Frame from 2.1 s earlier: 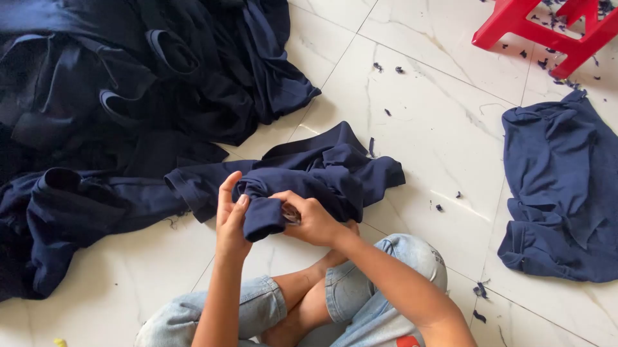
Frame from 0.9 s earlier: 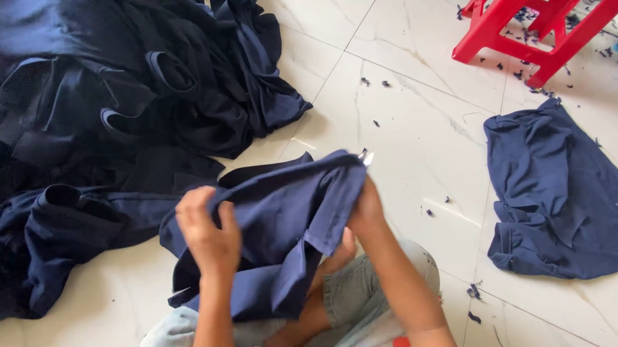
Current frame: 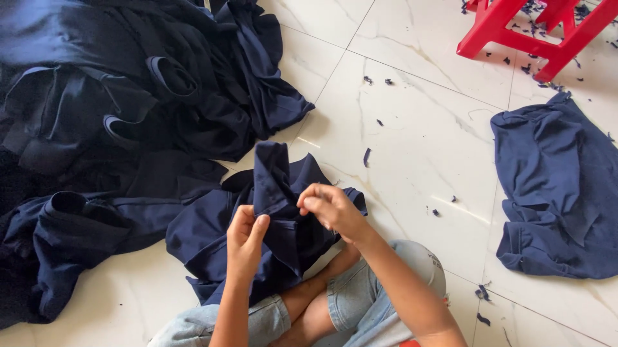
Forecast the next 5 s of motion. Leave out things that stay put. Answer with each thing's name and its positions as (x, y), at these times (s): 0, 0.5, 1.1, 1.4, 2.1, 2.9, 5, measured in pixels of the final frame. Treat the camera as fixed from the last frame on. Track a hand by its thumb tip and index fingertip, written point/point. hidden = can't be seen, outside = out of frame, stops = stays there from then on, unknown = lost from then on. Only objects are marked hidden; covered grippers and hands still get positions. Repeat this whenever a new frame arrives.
navy blue T-shirt: (261, 227) (259, 226) (261, 225) (261, 223) (276, 217) (265, 213) hidden
navy blue T-shirt: (77, 236) (77, 236) (77, 236) (77, 236) (77, 236) (77, 236) (103, 230)
small metal thread snips: (323, 196) (296, 217) (301, 214) (325, 199) (373, 167) (293, 251) hidden
left hand: (261, 215)/(264, 215) (246, 214)/(246, 214) (246, 214)/(247, 214) (269, 220)/(268, 206) (229, 220)/(238, 224) (235, 212)/(251, 209) (136, 211)/(90, 211)
right hand: (304, 201)/(297, 204) (291, 221)/(294, 213) (294, 219)/(296, 214) (299, 213)/(296, 212) (354, 161)/(363, 155) (273, 234)/(270, 232) unknown

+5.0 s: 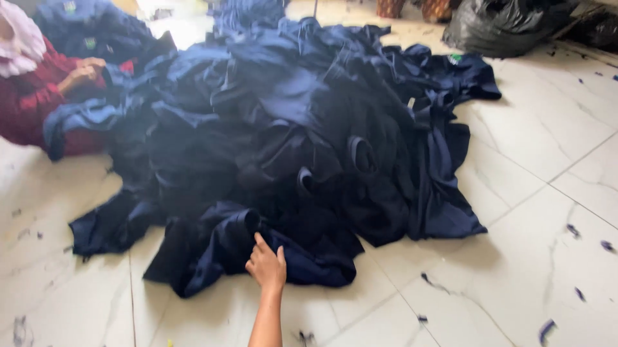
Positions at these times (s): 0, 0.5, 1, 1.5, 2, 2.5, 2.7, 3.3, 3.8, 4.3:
navy blue T-shirt: (253, 251) (261, 251) (396, 337) outside (413, 344) (416, 340) (413, 340) (384, 328) (396, 335) (400, 332)
left hand: (280, 249)/(255, 233) (277, 248)/(277, 246) outside (348, 314)/(365, 337) (383, 333)/(377, 336) outside (376, 328)/(373, 340) (340, 307)/(348, 308) outside outside

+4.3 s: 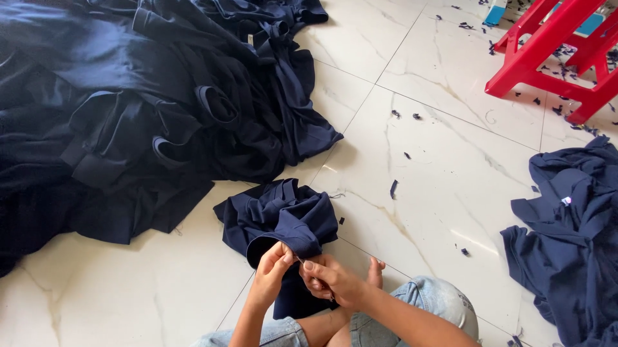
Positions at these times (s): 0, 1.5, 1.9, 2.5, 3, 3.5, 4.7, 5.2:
navy blue T-shirt: (285, 233) (284, 232) (283, 234) (283, 236) (298, 261) (295, 255) (286, 248) (286, 246)
small metal thread snips: (311, 272) (316, 256) (313, 258) (321, 239) (318, 246) (308, 267) (304, 256) (303, 257)
left hand: (291, 252)/(286, 263) (299, 255)/(296, 258) (298, 259)/(295, 260) (303, 266)/(300, 267) (349, 321)/(351, 326) (293, 228)/(289, 224) (257, 256)/(254, 263) (260, 260)/(255, 263)
right hand: (303, 263)/(310, 281) (300, 265)/(315, 259) (309, 261)/(319, 259) (319, 242)/(328, 248) (323, 254)/(321, 240) (319, 267)/(302, 243) (308, 259)/(313, 255) (309, 262)/(314, 260)

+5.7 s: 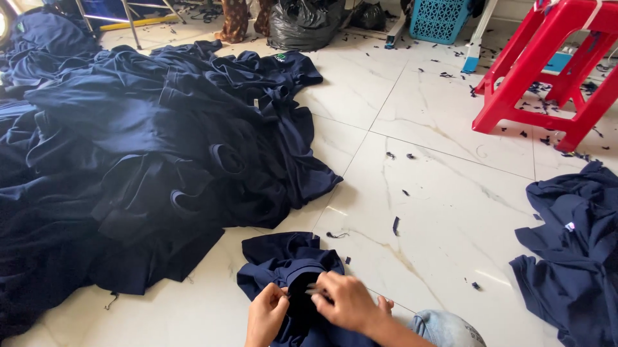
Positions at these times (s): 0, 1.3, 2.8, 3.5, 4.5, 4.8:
small metal thread snips: (315, 288) (308, 298) (313, 299) (314, 300) stops
left hand: (284, 297)/(281, 304) (301, 305)/(297, 310) (211, 296)/(190, 284) (300, 303)/(299, 298) stops
right hand: (315, 296)/(324, 291) (310, 303)/(316, 300) (304, 305)/(323, 301) (305, 301)/(319, 300) (311, 305)/(314, 305) (314, 304)/(315, 303)

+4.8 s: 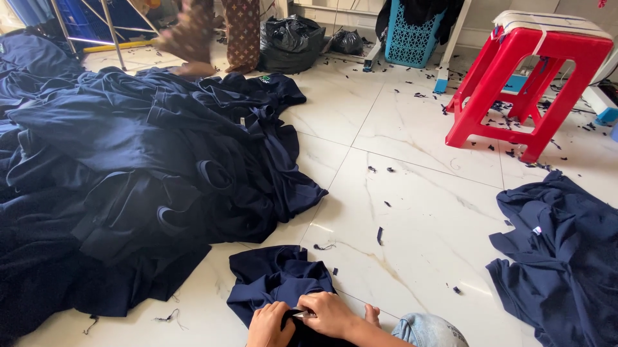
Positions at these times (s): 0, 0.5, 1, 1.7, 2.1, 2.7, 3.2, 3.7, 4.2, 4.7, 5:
small metal thread snips: (304, 314) (304, 314) (304, 315) (306, 309) (301, 318) (309, 305) (315, 291) (309, 300) (312, 294) (307, 300) (307, 304)
left hand: (290, 321)/(287, 316) (289, 323)/(286, 320) (289, 317)/(286, 319) (287, 323)/(289, 318) (269, 313)/(273, 301) (281, 318)/(285, 304) (311, 319)/(305, 327) (296, 309)/(289, 318) (290, 308)/(283, 319) (278, 309)/(277, 301) (284, 310)/(285, 296)
right hand: (303, 315)/(305, 313) (304, 316)/(305, 315) (304, 316)/(305, 315) (309, 312)/(309, 311) (298, 322)/(292, 312) (291, 307)/(305, 310) (299, 291)/(317, 297) (296, 304)/(308, 306) (298, 299)/(298, 290) (296, 305)/(292, 303) (297, 310)/(299, 311)

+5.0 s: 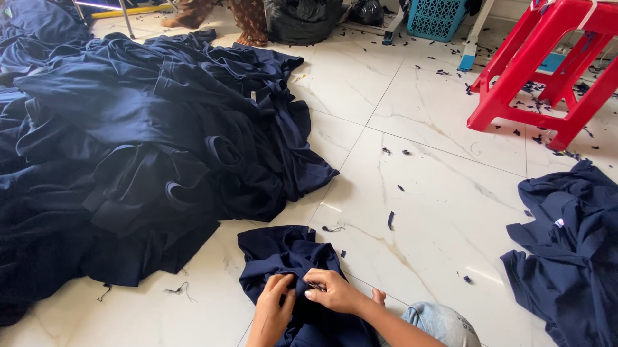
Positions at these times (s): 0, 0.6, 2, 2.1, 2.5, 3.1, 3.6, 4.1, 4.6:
navy blue T-shirt: (294, 276) (299, 283) (298, 292) (295, 283) (305, 286) (300, 282) (300, 272) (320, 274) (317, 285)
small metal thread snips: (316, 286) (313, 285) (392, 217) (398, 212) (420, 217) (400, 220) (385, 222) (412, 212) (324, 278)
left hand: (292, 290)/(294, 277) (268, 275)/(270, 277) (155, 295)/(154, 302) (139, 310)/(119, 319) (310, 299)/(304, 295) (295, 286)/(292, 291) (301, 321)/(293, 306) (233, 292)/(248, 279) (260, 286)/(259, 292)
right hand: (305, 292)/(307, 293) (310, 289)/(303, 272) (354, 232)/(353, 223) (377, 212)/(380, 201) (402, 215)/(404, 204) (342, 251)/(340, 228) (355, 228)/(354, 222) (393, 213)/(405, 206) (304, 284)/(314, 286)

